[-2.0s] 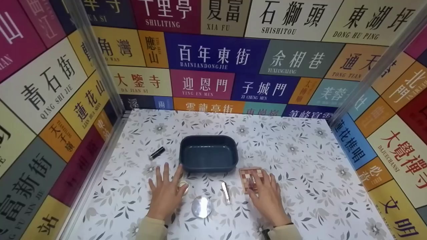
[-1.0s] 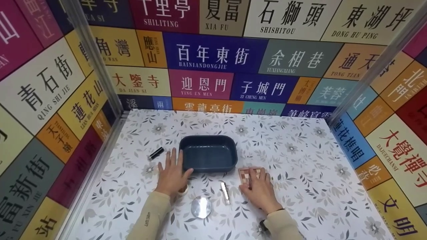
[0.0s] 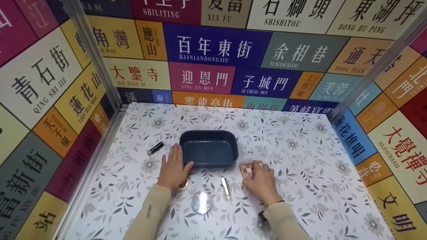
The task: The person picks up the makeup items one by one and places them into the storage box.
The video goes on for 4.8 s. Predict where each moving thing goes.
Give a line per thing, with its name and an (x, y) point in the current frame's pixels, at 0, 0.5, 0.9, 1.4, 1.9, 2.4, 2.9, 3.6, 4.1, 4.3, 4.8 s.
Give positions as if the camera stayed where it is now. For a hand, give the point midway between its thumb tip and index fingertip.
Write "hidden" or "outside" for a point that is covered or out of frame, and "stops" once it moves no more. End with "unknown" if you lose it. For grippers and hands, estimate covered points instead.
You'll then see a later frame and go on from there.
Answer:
square eyeshadow palette: (252, 173) (251, 161) (254, 156) (244, 144) (229, 139) (219, 142) (217, 145) (217, 148) stops
right hand: (254, 167) (253, 156) (255, 151) (246, 140) (231, 136) (221, 141) (218, 144) (219, 148) stops

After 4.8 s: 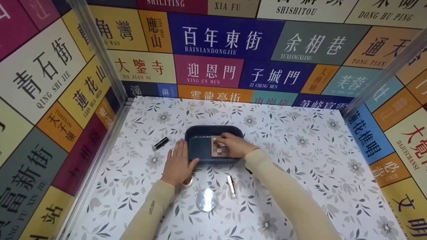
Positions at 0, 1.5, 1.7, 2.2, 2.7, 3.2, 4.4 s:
silver hair clip: (231, 185) (231, 185) (231, 185) (231, 188) (230, 188) (228, 186) (223, 170)
right hand: (225, 145) (234, 183) (235, 187) (236, 189) (234, 190) (233, 186) (226, 169)

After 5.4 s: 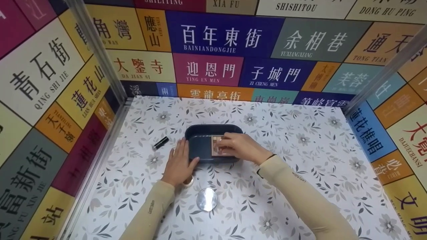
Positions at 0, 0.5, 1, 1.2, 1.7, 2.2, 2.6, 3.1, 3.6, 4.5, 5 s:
right hand: (222, 147) (223, 145) (224, 152) (225, 153) (225, 152) (225, 152) (226, 151) (223, 147) (220, 145) (213, 157) (211, 167)

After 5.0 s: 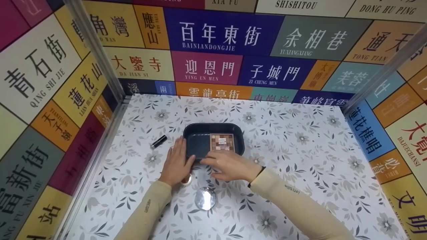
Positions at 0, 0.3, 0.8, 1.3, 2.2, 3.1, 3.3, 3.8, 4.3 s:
round compact mirror: (206, 199) (206, 199) (206, 199) (206, 199) (205, 199) (205, 184) (206, 179) (207, 162) (207, 149)
right hand: (210, 166) (208, 171) (207, 183) (207, 195) (208, 198) (206, 184) (207, 179) (209, 161) (209, 148)

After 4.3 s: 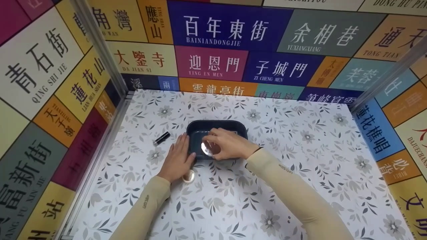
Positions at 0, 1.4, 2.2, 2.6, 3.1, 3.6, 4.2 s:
round compact mirror: (211, 147) (200, 139) stops
right hand: (213, 146) (203, 138) (201, 137) (201, 138) (209, 132) (232, 125) (240, 136)

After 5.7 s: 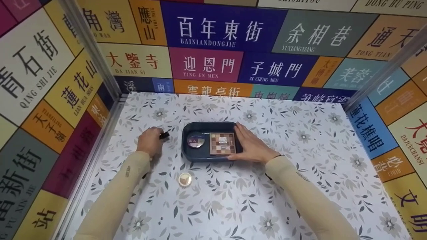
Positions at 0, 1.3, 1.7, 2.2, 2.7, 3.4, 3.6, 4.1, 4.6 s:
black lipstick tube: (161, 137) (202, 151) (201, 155) (201, 156) (201, 157) (200, 157) (200, 157) (200, 157) hidden
small round gold makeup pot: (185, 179) (185, 179) (185, 179) (185, 179) (185, 179) (185, 179) (185, 179) (188, 177) (193, 154)
left hand: (168, 134) (207, 148) (205, 150) (206, 150) (209, 145) (195, 158) (195, 174) (192, 178) (199, 154)

